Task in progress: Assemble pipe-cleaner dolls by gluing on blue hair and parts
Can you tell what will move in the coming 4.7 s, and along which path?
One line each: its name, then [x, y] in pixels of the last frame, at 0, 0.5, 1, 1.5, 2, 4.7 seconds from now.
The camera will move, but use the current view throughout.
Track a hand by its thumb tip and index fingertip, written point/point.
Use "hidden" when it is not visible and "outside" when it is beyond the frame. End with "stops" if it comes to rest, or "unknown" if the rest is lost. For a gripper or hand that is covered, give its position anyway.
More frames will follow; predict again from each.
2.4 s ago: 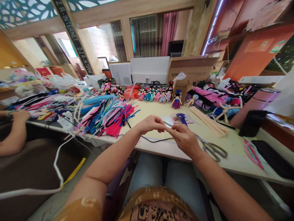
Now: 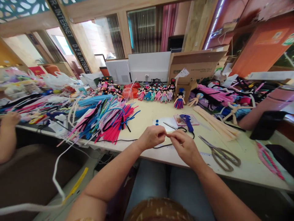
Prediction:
blue hot glue gun: [187, 121] [187, 121] [187, 121] [187, 121] [187, 121] [188, 110]
left hand: [162, 135]/[165, 138] [163, 128]/[163, 129] [165, 131]/[166, 131] [168, 90]/[167, 95] [185, 77]/[185, 79] unknown
right hand: [171, 137]/[166, 137] [174, 138]/[165, 129] [182, 143]/[171, 133] [191, 124]/[193, 119] [188, 129]/[192, 117] [184, 113]/[183, 113]

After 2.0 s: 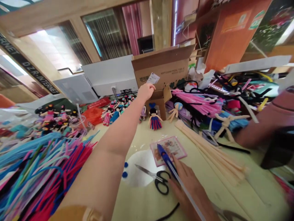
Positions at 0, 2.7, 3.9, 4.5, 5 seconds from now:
pipe-cleaner doll with blue and pink skirt and blue bow: [155, 118] hidden [115, 153] stops
blue hot glue gun: [166, 158] [164, 151] [152, 160] stops
right hand: [172, 178]/[173, 156] [157, 158]/[159, 154] [145, 165]/[149, 169] stops

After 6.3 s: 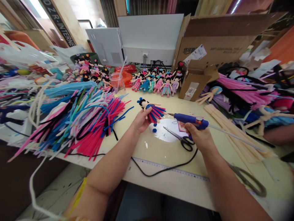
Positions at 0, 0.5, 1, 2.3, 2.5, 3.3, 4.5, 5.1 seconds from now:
pipe-cleaner doll with blue and pink skirt and blue bow: [152, 110] [152, 110] [152, 110] [152, 110] [152, 110] [152, 110] [146, 110] [148, 112]
blue hot glue gun: [191, 121] [190, 121] [190, 121] [191, 121] [191, 121] [191, 121] [171, 123] [170, 123]
left hand: [152, 107]/[158, 106] [152, 107]/[157, 106] [153, 107]/[158, 106] [152, 107]/[157, 106] [152, 107]/[157, 106] [152, 107]/[158, 105] [143, 103]/[153, 103] [145, 105]/[155, 106]
right hand: [184, 123]/[186, 129] [183, 123]/[185, 130] [184, 123]/[185, 130] [184, 123]/[185, 129] [184, 123]/[185, 128] [184, 123]/[186, 129] [168, 124]/[171, 131] [168, 124]/[171, 132]

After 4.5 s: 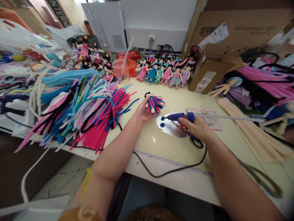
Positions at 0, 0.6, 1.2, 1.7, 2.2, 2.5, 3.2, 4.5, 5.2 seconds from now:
pipe-cleaner doll with blue and pink skirt and blue bow: [154, 103] [156, 105] [156, 105] [155, 105] [155, 105] [154, 105] [155, 109] [159, 112] [159, 113]
left hand: [150, 95]/[162, 96] [152, 97]/[164, 98] [152, 97]/[163, 97] [152, 97]/[163, 98] [153, 96]/[163, 98] [152, 96]/[163, 98] [156, 102]/[163, 107] [161, 104]/[167, 112] [162, 105]/[167, 114]

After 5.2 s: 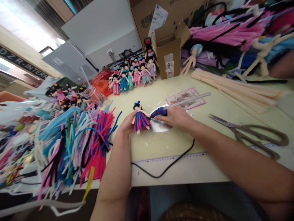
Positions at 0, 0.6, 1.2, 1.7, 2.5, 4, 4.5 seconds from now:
pipe-cleaner doll with blue and pink skirt and blue bow: [140, 118] [139, 117] [138, 118] [138, 117] [138, 119] [134, 118] [118, 112]
blue hot glue gun: [159, 112] [164, 103] [190, 101] [191, 105] stops
left hand: [138, 110]/[148, 115] [136, 110]/[145, 113] [134, 110]/[143, 112] [133, 111]/[142, 112] [134, 111]/[141, 113] [131, 110]/[140, 112] [111, 107]/[121, 103]
right hand: [154, 117]/[165, 119] [161, 106]/[166, 112] [187, 103]/[187, 100] unknown

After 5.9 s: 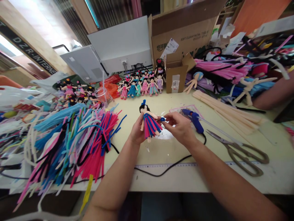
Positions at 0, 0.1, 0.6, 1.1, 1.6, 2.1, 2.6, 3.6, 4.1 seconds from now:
pipe-cleaner doll with blue and pink skirt and blue bow: [149, 121] [149, 121] [149, 121] [149, 121] [150, 122] [151, 122] [150, 121] [146, 115] [146, 115]
left hand: [144, 111]/[153, 118] [144, 111]/[153, 118] [145, 112]/[155, 118] [144, 112]/[154, 118] [145, 112]/[156, 118] [145, 112]/[156, 117] [144, 111]/[155, 115] [140, 109]/[146, 108] [140, 110]/[146, 108]

